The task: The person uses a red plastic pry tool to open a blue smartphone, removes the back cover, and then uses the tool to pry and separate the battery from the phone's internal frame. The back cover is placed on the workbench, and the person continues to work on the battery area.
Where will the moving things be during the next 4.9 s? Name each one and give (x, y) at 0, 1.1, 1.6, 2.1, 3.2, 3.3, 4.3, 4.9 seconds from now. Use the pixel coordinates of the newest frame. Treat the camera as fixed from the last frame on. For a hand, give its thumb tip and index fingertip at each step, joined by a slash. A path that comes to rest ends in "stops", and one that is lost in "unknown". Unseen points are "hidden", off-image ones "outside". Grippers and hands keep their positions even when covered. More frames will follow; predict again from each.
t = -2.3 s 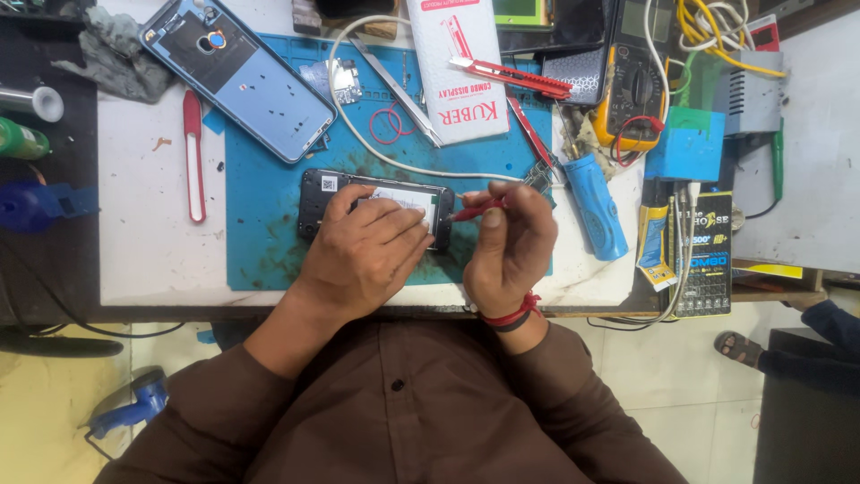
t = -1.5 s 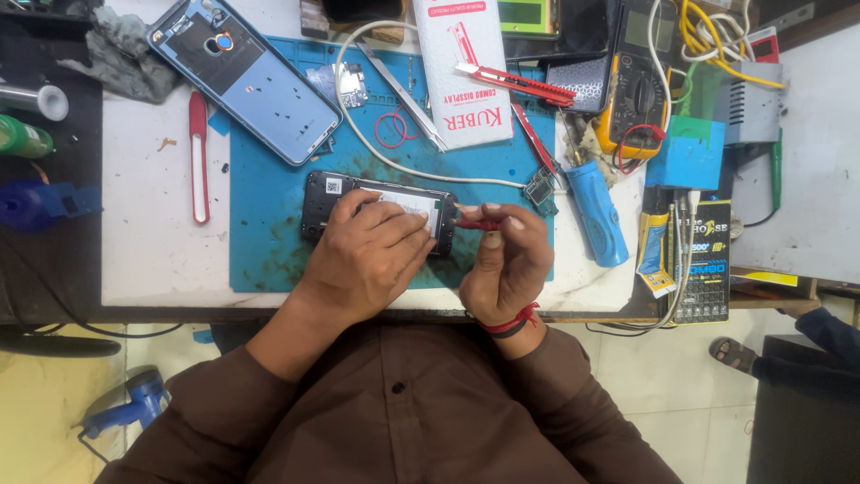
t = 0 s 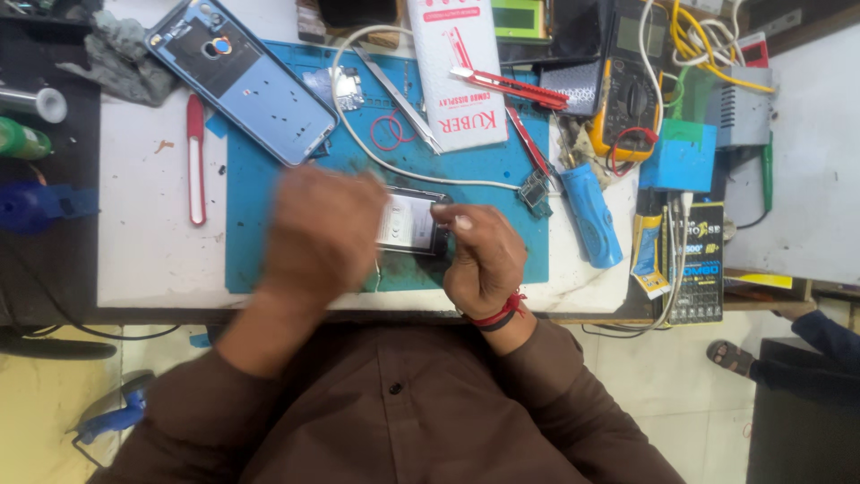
red precision screwdriver: (453, 226) (460, 212) (463, 211) (507, 218) (455, 231) (456, 231) (454, 240) (487, 232)
left hand: (374, 204)/(372, 205) (434, 262)/(428, 214) (435, 262)/(426, 216) (426, 244)/(425, 232) (422, 244)/(422, 231) (424, 244)/(423, 230) (424, 245)/(421, 231) (426, 252)/(427, 233)
right hand: (453, 221)/(452, 216) (473, 220)/(467, 205) (477, 221)/(486, 193) (521, 227)/(555, 200) (455, 243)/(459, 233) (455, 236)/(459, 227) (480, 248)/(472, 231) (509, 231)/(534, 203)

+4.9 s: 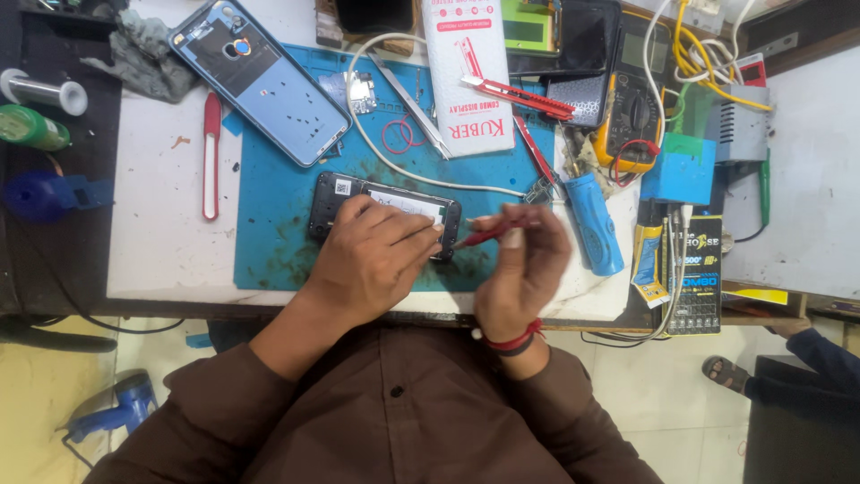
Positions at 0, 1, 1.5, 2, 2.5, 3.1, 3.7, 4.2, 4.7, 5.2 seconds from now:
red precision screwdriver: (494, 233) hidden hidden (576, 218) (502, 222) (484, 237) (459, 246) (455, 236) (463, 232) (460, 230)
left hand: (434, 252)/(435, 233) (383, 307)/(358, 193) (600, 339)/outside (475, 272)/(468, 175) (447, 250)/(433, 182) (443, 251)/(431, 187) (438, 250)/(428, 189) stops
right hand: (516, 232)/(542, 205) (770, 250)/(797, 220) unknown

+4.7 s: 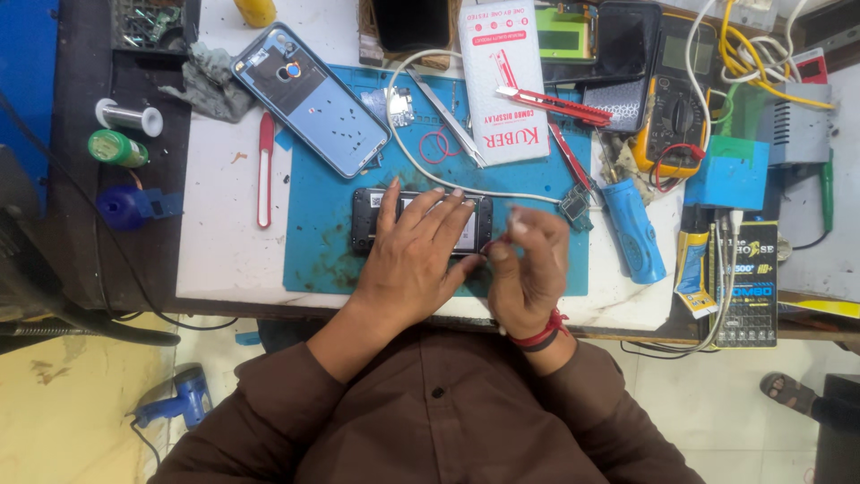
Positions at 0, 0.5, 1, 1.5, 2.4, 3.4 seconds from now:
red precision screwdriver: (500, 242) (497, 240) (497, 246) (509, 236) hidden (540, 179)
red utility knife: (554, 105) (554, 105) (554, 105) (554, 105) (554, 105) (604, 212)
left hand: (474, 262)/(465, 202) (475, 263)/(466, 204) (473, 264)/(465, 204) (475, 264)/(467, 204) (468, 243)/(456, 170) (477, 258)/(463, 180)
right hand: (508, 243)/(513, 226) (511, 240)/(510, 222) (513, 248)/(514, 226) (515, 251)/(531, 224) (531, 190)/(529, 167) (601, 199)/(612, 192)

